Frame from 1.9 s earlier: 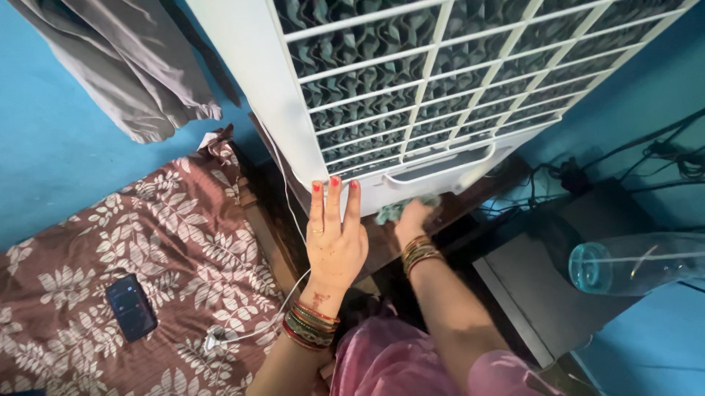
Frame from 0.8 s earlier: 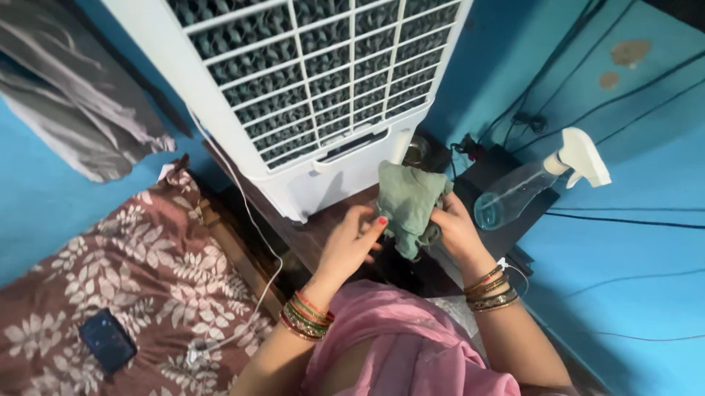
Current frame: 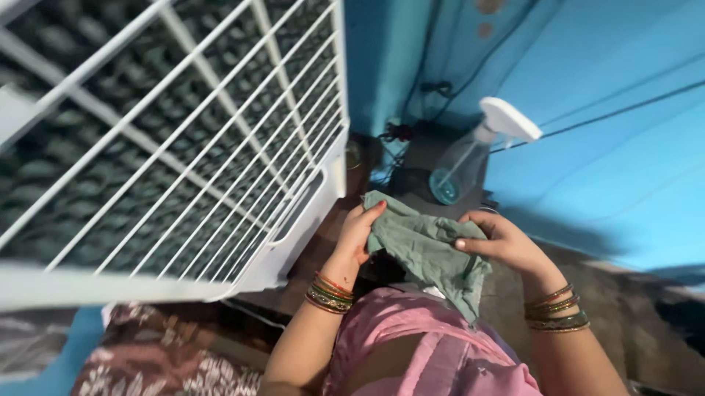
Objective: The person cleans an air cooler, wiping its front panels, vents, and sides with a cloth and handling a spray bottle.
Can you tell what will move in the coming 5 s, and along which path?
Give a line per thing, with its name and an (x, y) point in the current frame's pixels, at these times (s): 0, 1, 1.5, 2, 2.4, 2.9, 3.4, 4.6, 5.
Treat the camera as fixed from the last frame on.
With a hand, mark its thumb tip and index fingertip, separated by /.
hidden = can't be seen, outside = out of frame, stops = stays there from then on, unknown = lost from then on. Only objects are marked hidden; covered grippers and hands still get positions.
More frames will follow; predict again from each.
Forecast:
green cloth: (427, 249) (425, 234) (426, 240) (428, 222) (428, 234) (423, 233) (466, 233) (537, 202) (532, 183)
clear spray bottle with white trigger: (471, 157) (471, 157) (471, 157) (471, 157) (471, 157) (471, 157) (471, 157) (474, 163) (468, 192)
left hand: (381, 202)/(389, 201) (403, 220)/(372, 221) (400, 226)/(389, 220) (386, 218)/(387, 206) (398, 257)/(401, 246) (426, 252)/(403, 224) (442, 221)/(445, 222) (509, 158)/(496, 129) (512, 184)/(480, 169)
right hand: (460, 243)/(459, 235) (455, 242)/(463, 236) (457, 224)/(455, 213) (477, 211)/(467, 197) (482, 265)/(475, 256) (445, 255)/(453, 216) (494, 221)/(470, 224) (561, 193)/(537, 189) (558, 172)/(532, 165)

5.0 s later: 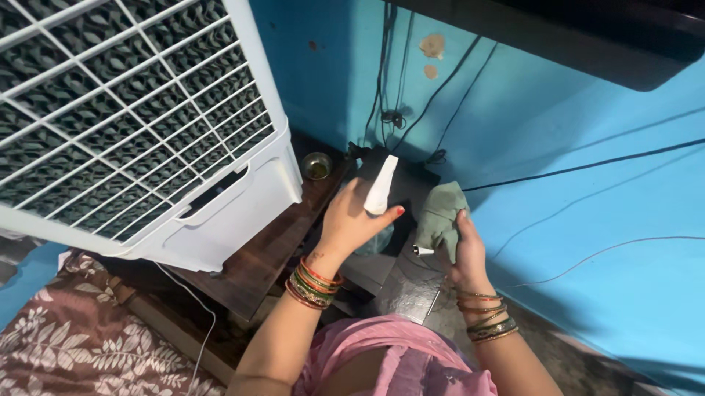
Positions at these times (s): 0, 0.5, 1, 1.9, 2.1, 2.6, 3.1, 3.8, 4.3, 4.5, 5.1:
green cloth: (442, 218) (409, 211) (413, 220) (447, 190) (442, 196) (434, 204) (425, 205) (446, 198) stops
clear spray bottle with white trigger: (377, 215) (375, 219) (373, 221) (375, 221) (381, 224) (369, 225) (355, 230) (381, 235) (380, 233) (380, 234) (388, 235)
left hand: (400, 213)/(378, 194) (371, 198)/(374, 155) (385, 202)/(398, 178) (358, 201)/(398, 195) (370, 210)/(400, 211) (356, 217)/(392, 201) (330, 219)/(379, 208) (394, 228)/(406, 223) (385, 227)/(404, 218) (382, 227)/(393, 231) (401, 228)/(402, 226)
right hand: (463, 211)/(446, 200) (417, 229)/(424, 212) (402, 234)/(407, 221) (463, 184)/(445, 175) (455, 187)/(438, 184) (447, 195)/(429, 187) (440, 194)/(422, 187) (462, 193)/(442, 187) (458, 193)/(440, 187) (457, 194)/(439, 187) (456, 197)/(440, 193)

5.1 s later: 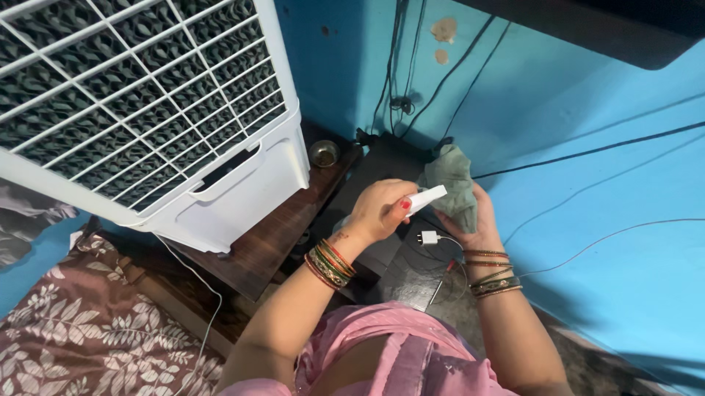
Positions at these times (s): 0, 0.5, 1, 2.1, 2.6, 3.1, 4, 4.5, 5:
green cloth: (451, 183) (455, 194) (454, 193) (463, 223) (378, 237) (305, 178) (260, 191) (259, 189) (263, 177)
clear spray bottle with white trigger: (399, 211) (382, 216) (393, 201) (394, 165) (407, 184) stops
left hand: (414, 202)/(413, 202) (430, 196)/(412, 200) (408, 164)/(421, 181) (405, 164)/(393, 127) (302, 205)/(291, 194) (209, 235)/(205, 202) (205, 236)/(204, 202) (219, 230)/(203, 206) (221, 228)/(197, 206)
right hand: (464, 177)/(448, 174) (465, 184)/(450, 178) (466, 185)/(449, 177) (479, 213)/(457, 207) (393, 213)/(369, 222) (310, 172)/(305, 168) (255, 192)/(273, 170) (252, 190)/(262, 168) (259, 177)/(262, 165)

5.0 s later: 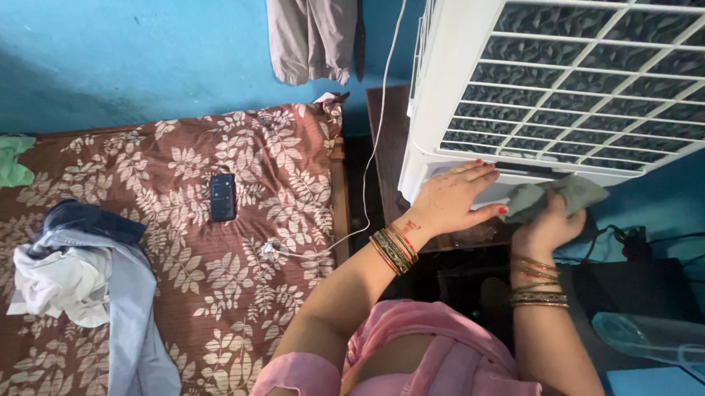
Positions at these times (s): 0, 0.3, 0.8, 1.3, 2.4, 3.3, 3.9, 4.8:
green cloth: (553, 196) (507, 189) (538, 222) (581, 204) (559, 205) (543, 200) (488, 213) (487, 199)
left hand: (502, 212)/(493, 172) (505, 214)/(501, 168) (489, 195)/(511, 177) (493, 193)/(515, 181) (493, 192)/(530, 179) (443, 164)/(479, 153) (448, 163)/(480, 151) (455, 167)/(478, 154)
right hand: (551, 194)/(564, 185) (495, 187)/(503, 176) (549, 219)/(552, 214) (583, 198)/(606, 200) (562, 201)/(579, 197) (537, 196)/(565, 195) (492, 206)/(513, 203) (465, 198)/(488, 194)

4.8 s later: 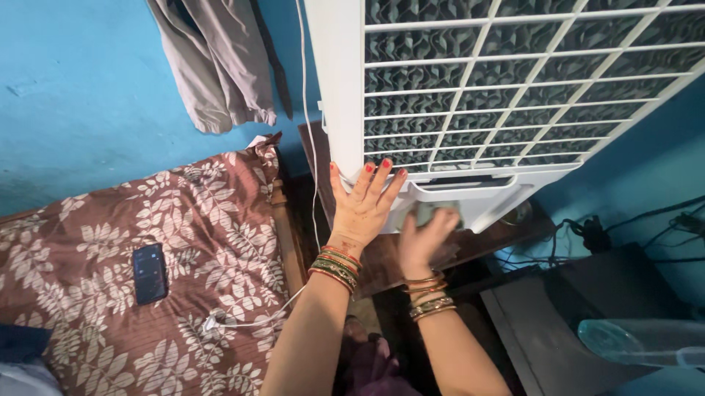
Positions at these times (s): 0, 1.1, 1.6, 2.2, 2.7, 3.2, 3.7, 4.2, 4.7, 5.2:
green cloth: (432, 213) (427, 210) (412, 233) (401, 247) (476, 210) (454, 221) (432, 231) (434, 223) (454, 204) (474, 205)
left hand: (386, 188)/(404, 170) (381, 184)/(405, 166) (385, 186)/(406, 168) (394, 185)/(409, 168) (400, 189)/(411, 169) (397, 189)/(410, 170) (395, 188)/(407, 167) (395, 187)/(399, 164) (426, 197)/(414, 159) (423, 192)/(415, 160)
right hand: (410, 216)/(431, 209) (426, 206)/(456, 201) (405, 234)/(424, 223) (401, 250)/(408, 237) (472, 205)/(498, 201) (450, 213)/(471, 208) (432, 224)/(450, 218) (435, 218)/(459, 213) (436, 210)/(463, 199) (467, 203)/(495, 197)

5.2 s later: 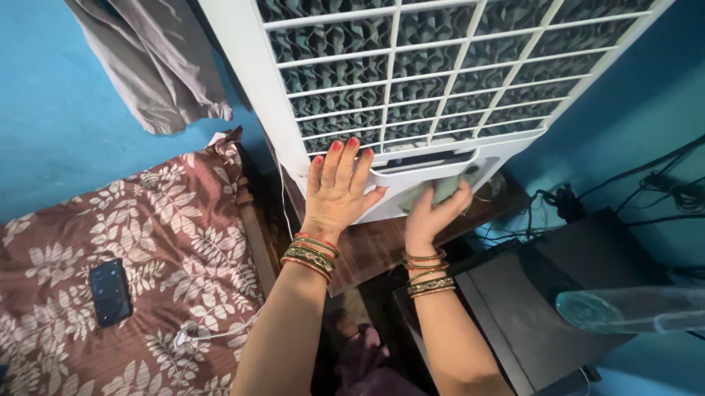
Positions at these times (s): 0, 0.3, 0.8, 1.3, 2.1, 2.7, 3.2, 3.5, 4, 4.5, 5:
green cloth: (438, 189) (411, 219) (422, 205) (427, 199) (426, 204) (422, 205) (435, 190) (369, 214) (382, 195) (390, 222) (381, 218)
left hand: (383, 181)/(368, 148) (382, 184)/(368, 150) (385, 182)/(368, 148) (384, 182)/(367, 147) (385, 181)/(368, 146) (383, 180)/(366, 145) (358, 170)/(380, 148) stops
right hand: (431, 188)/(458, 179) (399, 223)/(412, 211) (404, 217)/(420, 204) (414, 204)/(435, 194) (407, 214)/(424, 202) (402, 215)/(424, 200) (427, 182)/(458, 177) (356, 233)/(360, 212) (362, 210)/(374, 189) (382, 236)/(385, 219) (376, 233)/(373, 218)

